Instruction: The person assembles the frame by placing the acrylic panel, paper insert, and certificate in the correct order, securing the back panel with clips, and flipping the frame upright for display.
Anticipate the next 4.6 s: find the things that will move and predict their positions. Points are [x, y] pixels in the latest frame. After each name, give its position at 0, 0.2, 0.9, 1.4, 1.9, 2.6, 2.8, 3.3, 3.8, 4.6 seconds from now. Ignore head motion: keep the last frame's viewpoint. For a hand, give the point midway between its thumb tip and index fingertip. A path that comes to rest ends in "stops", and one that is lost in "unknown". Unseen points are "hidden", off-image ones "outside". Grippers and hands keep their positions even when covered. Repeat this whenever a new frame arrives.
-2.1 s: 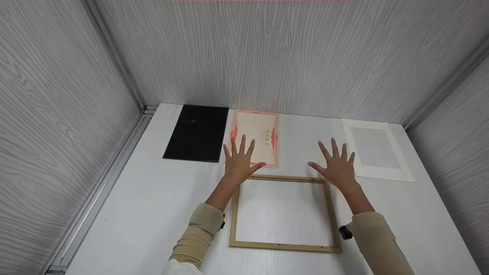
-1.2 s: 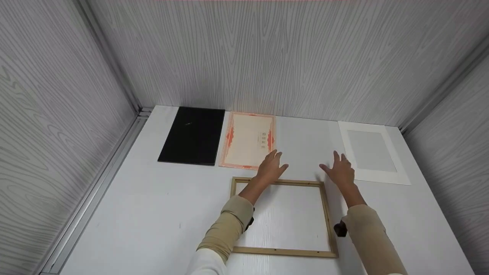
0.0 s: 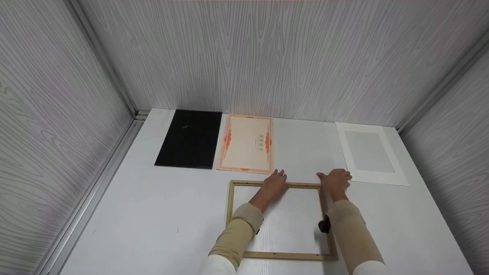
clear acrylic panel: [306, 147] [306, 147] [306, 147] [306, 147] [306, 147] [307, 146] [309, 147] [312, 150] [314, 159] [312, 175]
left hand: [283, 177] [283, 177] [283, 178] [284, 177] [283, 178] [281, 164] [281, 160] [286, 167] [282, 176] [278, 191]
right hand: [327, 170] [327, 170] [327, 171] [328, 171] [330, 173] [337, 164] [340, 166] [344, 173] [345, 187] [341, 194]

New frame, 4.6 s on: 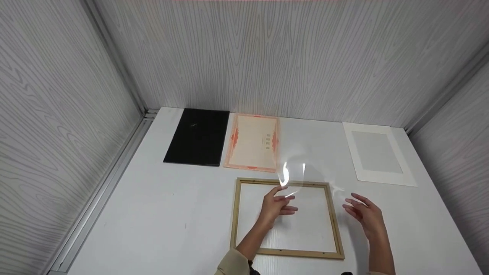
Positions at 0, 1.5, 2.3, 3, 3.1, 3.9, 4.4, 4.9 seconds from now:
clear acrylic panel: [319, 174] [301, 193] [290, 200] [286, 216] [286, 217] [284, 214] [284, 210] [284, 210]
left hand: [285, 189] [284, 203] [236, 183] [234, 216] [234, 220] [234, 216] [233, 211] [232, 211]
right hand: [348, 193] [325, 206] [336, 211] [330, 218] [330, 218] [329, 215] [328, 210] [329, 208]

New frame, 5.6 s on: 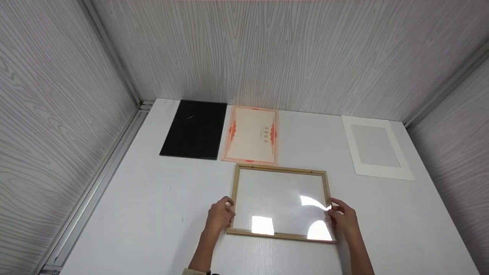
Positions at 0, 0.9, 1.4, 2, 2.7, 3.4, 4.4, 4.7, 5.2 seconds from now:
left hand: [231, 204] [230, 203] [231, 201] [231, 202] [233, 197] [233, 197] [240, 213] [242, 216] [244, 213]
right hand: [326, 201] [326, 202] [326, 202] [324, 201] [326, 204] [327, 205] [320, 216] [319, 220] [319, 219]

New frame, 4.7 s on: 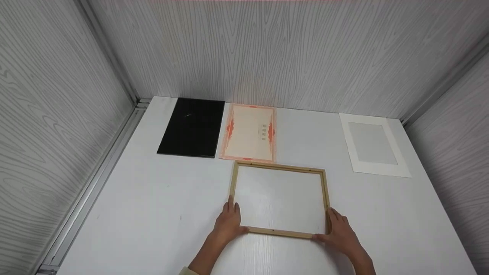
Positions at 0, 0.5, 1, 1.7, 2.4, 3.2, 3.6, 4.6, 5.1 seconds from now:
left hand: [240, 214] [242, 211] [243, 211] [243, 211] [243, 210] [241, 206] [237, 203] [233, 199] [234, 199]
right hand: [317, 218] [317, 217] [317, 216] [318, 217] [318, 217] [324, 205] stops

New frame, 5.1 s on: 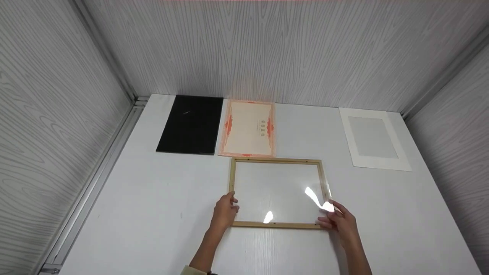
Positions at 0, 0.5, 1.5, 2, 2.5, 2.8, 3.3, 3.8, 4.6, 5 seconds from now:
left hand: [233, 195] [231, 195] [232, 194] [232, 194] [233, 194] [231, 193] [237, 199] [240, 205] [236, 204] [236, 204]
right hand: [326, 203] [325, 202] [323, 202] [324, 202] [322, 201] [320, 200] [310, 204] [309, 208] [313, 206] [331, 191]

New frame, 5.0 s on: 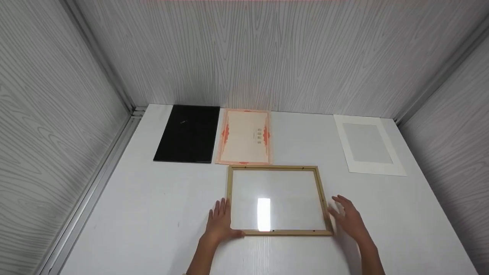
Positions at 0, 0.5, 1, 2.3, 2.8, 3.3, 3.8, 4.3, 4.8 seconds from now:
white paper mat insert: [368, 144] [368, 144] [361, 147] [358, 151] [360, 154] [363, 154] [367, 155] stops
right hand: [327, 198] [355, 165] [340, 171] [379, 178] [386, 181] unknown

